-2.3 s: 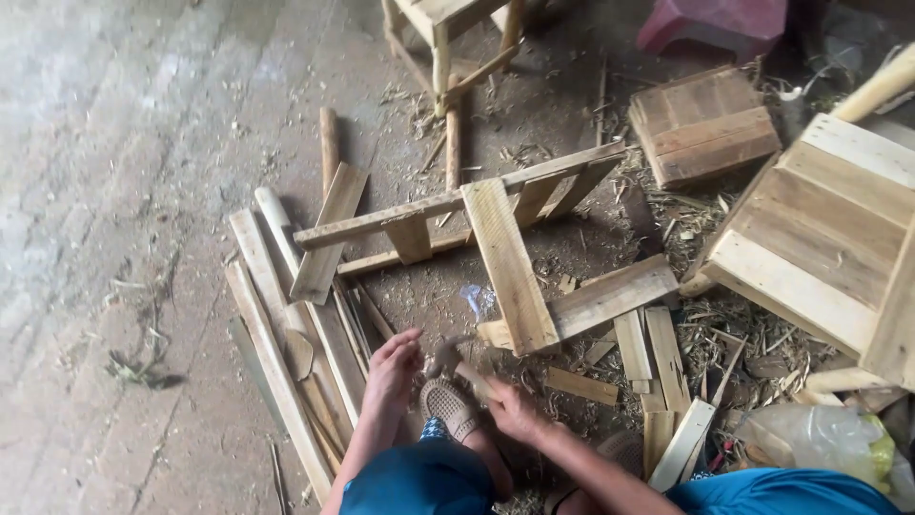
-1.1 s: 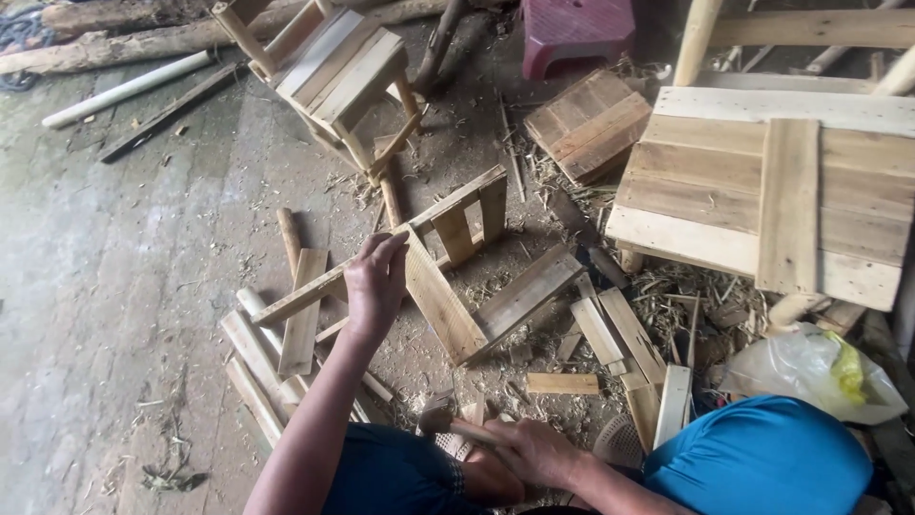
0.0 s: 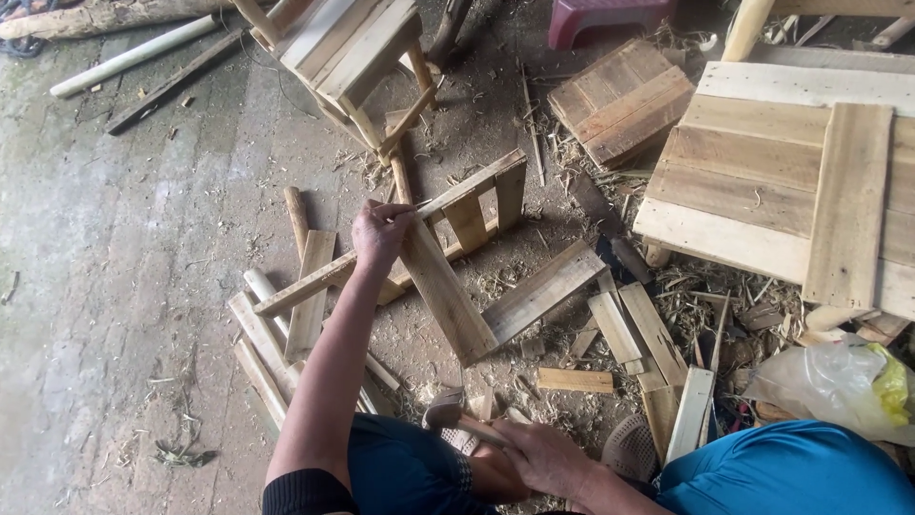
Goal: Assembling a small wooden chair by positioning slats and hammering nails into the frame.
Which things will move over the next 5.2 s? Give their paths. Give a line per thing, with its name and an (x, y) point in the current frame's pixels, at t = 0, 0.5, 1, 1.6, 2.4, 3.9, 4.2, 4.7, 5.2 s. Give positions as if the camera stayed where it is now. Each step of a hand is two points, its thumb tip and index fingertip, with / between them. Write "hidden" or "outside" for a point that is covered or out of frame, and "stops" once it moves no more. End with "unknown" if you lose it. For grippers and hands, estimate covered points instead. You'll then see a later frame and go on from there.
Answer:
claw hammer: (500, 439) (498, 440) (498, 439) (498, 440) (471, 238) (426, 225) (444, 237) (464, 253) (475, 258)
left hand: (412, 216)/(410, 208) (411, 218)/(405, 214) (408, 216)/(407, 210) (408, 219)/(406, 212) (428, 247)/(417, 246) (395, 221)/(391, 215) stops
right hand: (499, 442)/(493, 438) (497, 441)/(490, 435) (496, 440)/(488, 433) (496, 441)/(489, 436) (440, 249)/(450, 240) (402, 205)/(410, 208) (428, 222)/(430, 229) (451, 248)/(453, 252) (464, 253)/(466, 256)

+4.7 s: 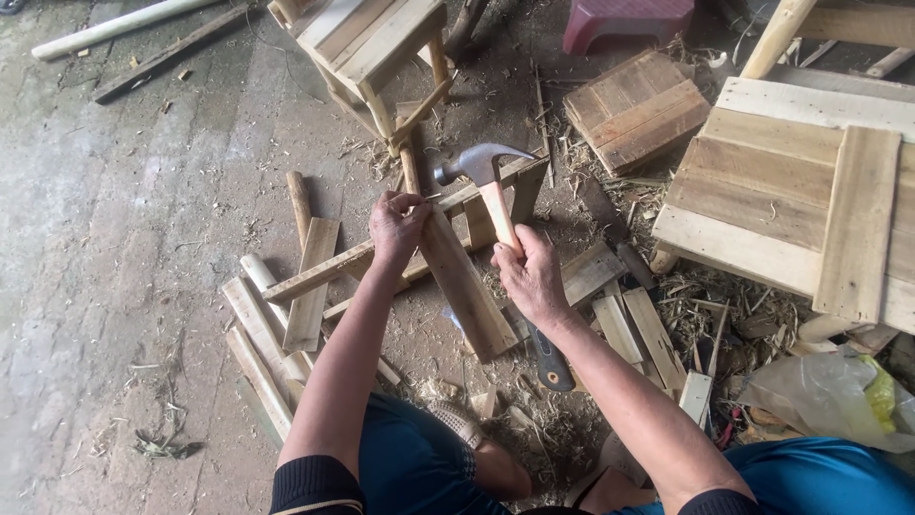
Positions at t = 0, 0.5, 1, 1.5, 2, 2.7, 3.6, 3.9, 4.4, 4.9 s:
claw hammer: (510, 250) (519, 256) (507, 254) (495, 250) (494, 251) (501, 244) (490, 235) (487, 245) (490, 244) (481, 248)
left hand: (428, 207)/(424, 204) (430, 209)/(426, 204) (428, 209)/(425, 203) (427, 212)/(425, 202) (426, 213)/(423, 201) (424, 217)/(409, 190) (432, 240)/(414, 206) stops
right hand: (498, 245)/(499, 249) (509, 251)/(509, 254) (496, 252)/(501, 239) (487, 249)/(491, 227) (485, 250)/(488, 229) (494, 246)/(497, 223) (481, 240)/(485, 215) (481, 247)/(482, 228) (481, 245)/(483, 237) (474, 248)/(473, 237)

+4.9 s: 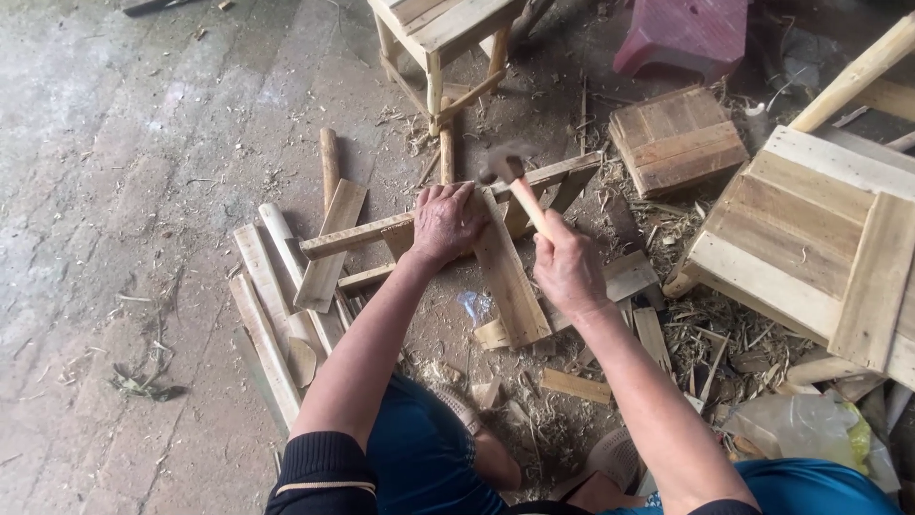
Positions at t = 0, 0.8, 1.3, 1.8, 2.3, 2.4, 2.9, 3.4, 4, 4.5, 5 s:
claw hammer: (546, 233) (539, 239) (541, 243) (547, 232) (549, 228) (562, 225) (548, 229) (535, 237) (651, 380) (592, 403) (579, 409)
left hand: (484, 221)/(469, 182) (481, 221)/(469, 181) (483, 221)/(470, 181) (483, 223)/(472, 183) (480, 224)/(470, 184) (482, 225)/(470, 184) (483, 225)/(470, 183) (483, 224)/(470, 181) (482, 223)/(469, 177) (487, 258)/(426, 235) (512, 278)/(507, 269)
right hand: (540, 232)/(541, 221) (534, 238)/(535, 222) (537, 242)/(538, 230) (541, 232)/(544, 216) (544, 231)/(545, 218) (553, 226)/(560, 209) (537, 237)/(543, 220) (534, 236)/(536, 215) (653, 348)/(656, 354) (594, 378)/(597, 385) (629, 336)/(655, 332)

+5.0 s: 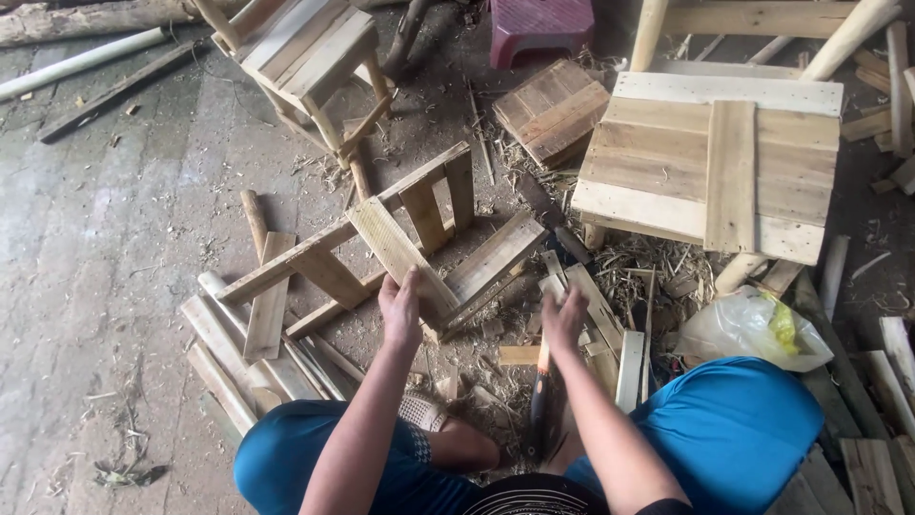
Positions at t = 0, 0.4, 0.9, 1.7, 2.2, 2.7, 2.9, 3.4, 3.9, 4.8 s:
partly built wooden chair frame: (403, 257) (399, 261) (389, 259) (377, 260) (386, 262) (386, 261) (389, 258) (388, 260) (384, 264) (379, 271)
long tan wooden slat: (599, 310) (599, 310) (599, 310) (599, 310) (599, 310) (599, 310) (599, 310) (591, 308) (596, 255) (589, 327)
left hand: (411, 269)/(411, 263) (392, 252)/(383, 244) (384, 252)/(378, 239) (433, 272)/(423, 242) (480, 288)/(483, 269) (485, 284)/(485, 264) (487, 284)/(486, 261) (487, 283)/(485, 260) (484, 281)/(483, 258) (254, 459)/(228, 462)
right hand: (546, 291)/(571, 280) (517, 234)/(528, 220) (511, 264)/(522, 261) (508, 298)/(530, 277) (585, 313)/(584, 314) (608, 320)/(609, 312) (601, 319)/(611, 305) (597, 312)/(605, 307) (600, 248)/(599, 240) (563, 260)/(562, 254)

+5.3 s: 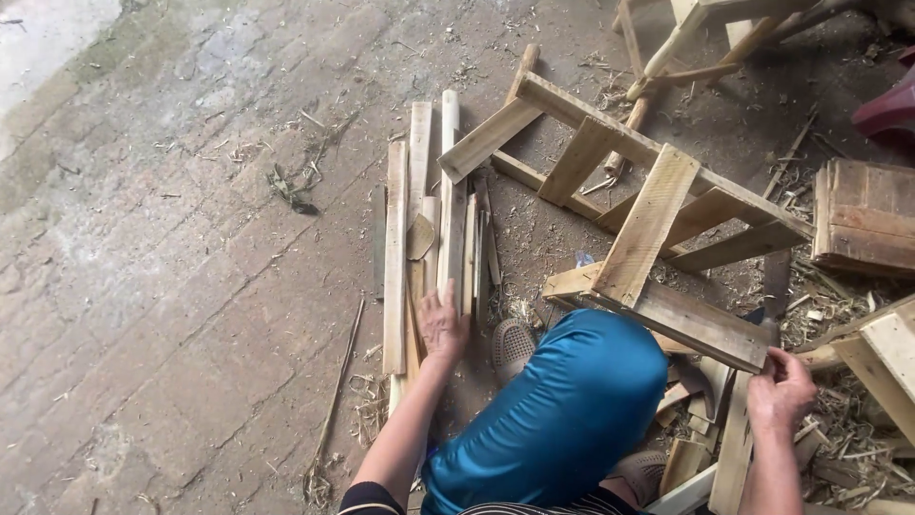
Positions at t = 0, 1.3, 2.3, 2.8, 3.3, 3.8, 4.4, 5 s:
long tan wooden slat: (735, 441) (724, 450) (730, 433) (744, 403) hidden hidden (873, 396) (873, 396)
short pale wooden slat: (470, 257) (470, 257) (460, 271) (464, 253) (742, 170) (803, 291) (749, 272) (735, 263)
left hand: (466, 317)/(448, 282) (447, 320)/(427, 295) (450, 323)/(429, 296) (457, 306)/(450, 288) (609, 241)/(665, 212) (763, 387)/(792, 329) (721, 309)/(726, 277) (708, 283)/(720, 258)
right hand: (765, 357)/(766, 351) (709, 377)/(711, 370) (700, 381)/(703, 372) (743, 380)/(747, 372) (814, 329)/(794, 300) (798, 297)/(809, 281) (766, 278)/(775, 263) (752, 273)/(760, 258)

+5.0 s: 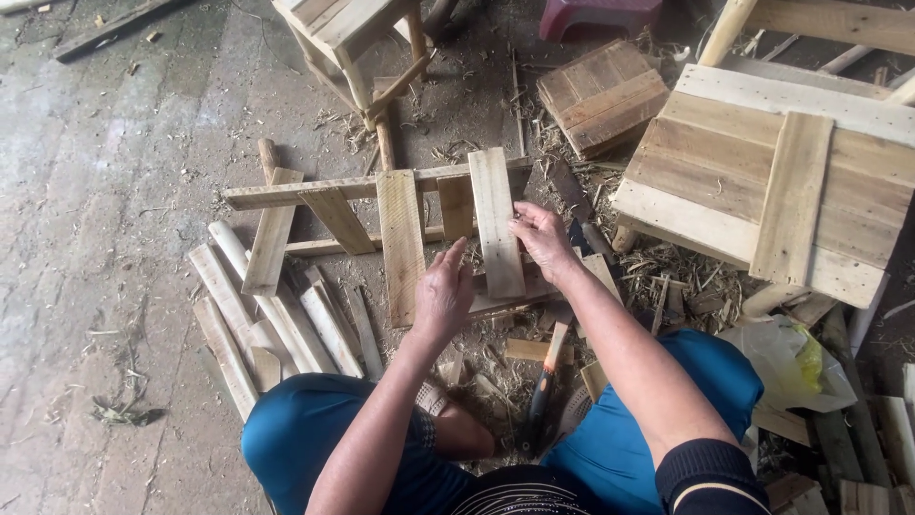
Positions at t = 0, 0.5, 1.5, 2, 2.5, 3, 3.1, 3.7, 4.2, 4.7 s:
claw hammer: (546, 375) (546, 375) (546, 375) (546, 375) (546, 375) (547, 376) (551, 374) (590, 363) stops
long tan wooden slat: (603, 283) (603, 283) (603, 283) (603, 283) (603, 283) (603, 283) (603, 283) (603, 283) (655, 282) (655, 271)
short pale wooden slat: (496, 223) (490, 229) (486, 229) (486, 229) (484, 225) stops
left hand: (464, 267)/(460, 240) (481, 273)/(475, 247) (476, 272)/(470, 238) (471, 273)/(471, 240) (481, 271)/(469, 237) (472, 281)/(466, 245) (472, 283)/(466, 246) (499, 278)/(499, 245) (562, 337)/(572, 315) (605, 324)/(586, 282)
right hand: (509, 225)/(512, 206) (500, 226)/(504, 207) (497, 227)/(502, 207) (509, 219)/(514, 201) (631, 251)/(630, 241) (538, 377)/(539, 379) (543, 365)/(548, 368) (657, 331)/(653, 325) (613, 324)/(623, 310) (598, 347)/(583, 352)

